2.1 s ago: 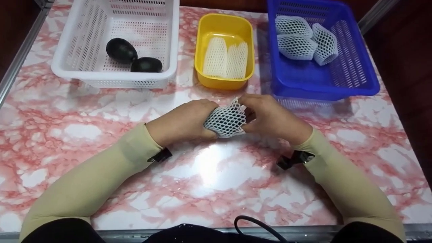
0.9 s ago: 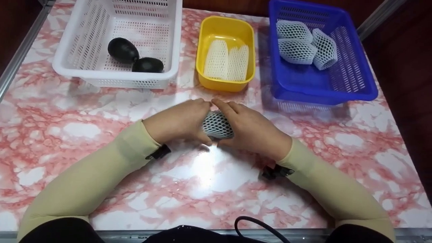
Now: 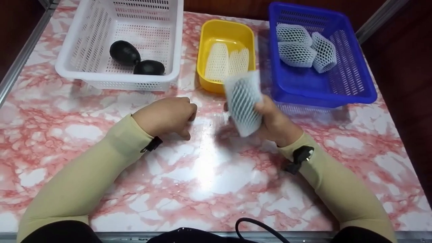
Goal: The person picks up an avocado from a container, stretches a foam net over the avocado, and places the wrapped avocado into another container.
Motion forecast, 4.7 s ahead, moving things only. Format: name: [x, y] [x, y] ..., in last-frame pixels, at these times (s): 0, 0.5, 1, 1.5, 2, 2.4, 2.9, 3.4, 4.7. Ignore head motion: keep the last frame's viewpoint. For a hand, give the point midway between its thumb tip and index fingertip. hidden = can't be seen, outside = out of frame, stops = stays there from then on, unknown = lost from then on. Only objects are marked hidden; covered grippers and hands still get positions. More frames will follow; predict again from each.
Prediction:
avocado in white foam net: [244, 103] [243, 99] [246, 94] [230, 112] [225, 121] [275, 68] [330, 58] [321, 74] [329, 79]
right hand: [242, 98] [245, 85] [248, 85] [233, 111] [229, 119] [278, 70] [337, 54] [328, 70] [261, 97]

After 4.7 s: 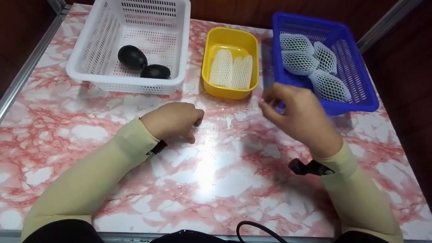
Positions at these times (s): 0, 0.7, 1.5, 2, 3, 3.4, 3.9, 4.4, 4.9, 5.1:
dark avocado: [132, 58] [132, 58] [132, 58] [132, 58] [132, 58] [136, 57] [138, 59] [142, 38] [152, 29] [164, 34]
left hand: [196, 133] [196, 132] [197, 132] [197, 132] [156, 49] [136, 56] [138, 61] [141, 48] [153, 34] [167, 37]
right hand: [265, 102] [246, 142] [247, 140] stops

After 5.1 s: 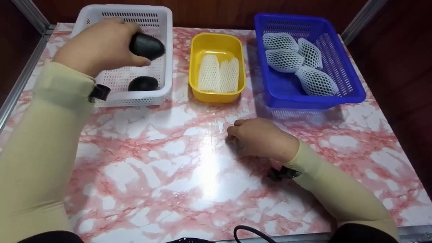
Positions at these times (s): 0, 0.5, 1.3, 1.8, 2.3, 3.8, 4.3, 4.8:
dark avocado: [146, 47] [203, 107] [221, 144] [222, 142] [222, 141] [219, 138] stops
white foam net sleeve: [209, 73] [209, 73] [209, 73] [209, 73] [209, 73] [209, 73] [211, 62] [213, 53]
left hand: [150, 49] [206, 107] [222, 144] stops
right hand: [241, 141] [242, 142] [248, 138] [249, 138] [249, 138] [249, 129] stops

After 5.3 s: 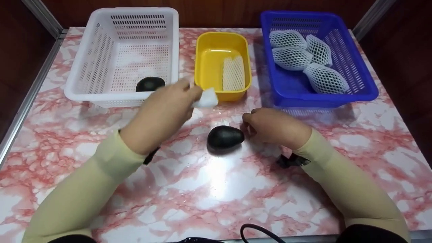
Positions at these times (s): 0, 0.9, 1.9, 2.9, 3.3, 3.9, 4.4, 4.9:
dark avocado: [225, 138] [225, 138] [225, 138] [225, 138] [233, 126] [227, 131] stops
white foam net sleeve: [205, 99] [197, 138] hidden [202, 143] [213, 135] [209, 133] [214, 132] [217, 131]
left hand: [200, 99] [191, 142] [194, 139] [200, 139] [218, 133] [218, 125] [222, 136] [225, 132]
right hand: [255, 130] [254, 132] [254, 133] [228, 137] [236, 125] [229, 131] [230, 130] [237, 130]

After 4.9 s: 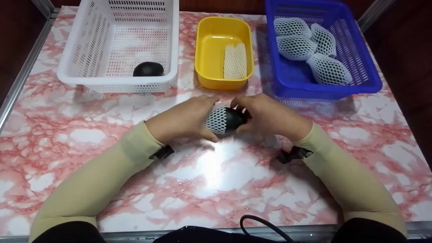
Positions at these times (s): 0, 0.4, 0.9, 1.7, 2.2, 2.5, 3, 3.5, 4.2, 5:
dark avocado: [226, 119] [225, 120] [221, 121] [217, 122] [223, 121] [222, 123] [214, 124] [226, 110] [247, 85] [228, 107]
white foam net sleeve: [217, 120] [215, 121] [217, 122] [216, 121] [223, 121] [222, 123] [213, 124] [226, 110] [247, 85] [226, 107]
left hand: [225, 121] [223, 125] [224, 122] [216, 126] [227, 122] [222, 122] [212, 126] [197, 118] stops
right hand: [238, 119] [236, 120] [232, 119] [235, 116] [241, 114] [239, 104] [217, 122] unknown

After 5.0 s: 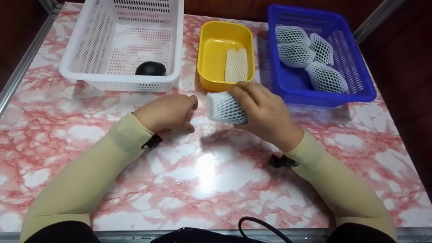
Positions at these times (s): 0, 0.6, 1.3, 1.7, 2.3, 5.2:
dark avocado: [229, 109] [231, 100] [291, 55] [290, 73] [299, 75] [299, 75]
white foam net sleeve: [227, 109] [229, 100] [290, 54] [289, 73] [299, 75] [299, 75]
dark avocado: [151, 69] [151, 69] [151, 69] [151, 69] [151, 69] [214, 78]
left hand: [198, 118] [197, 118] [198, 117] [198, 117] [201, 116] [219, 82]
right hand: [235, 99] [239, 94] [297, 57] [298, 79] unknown

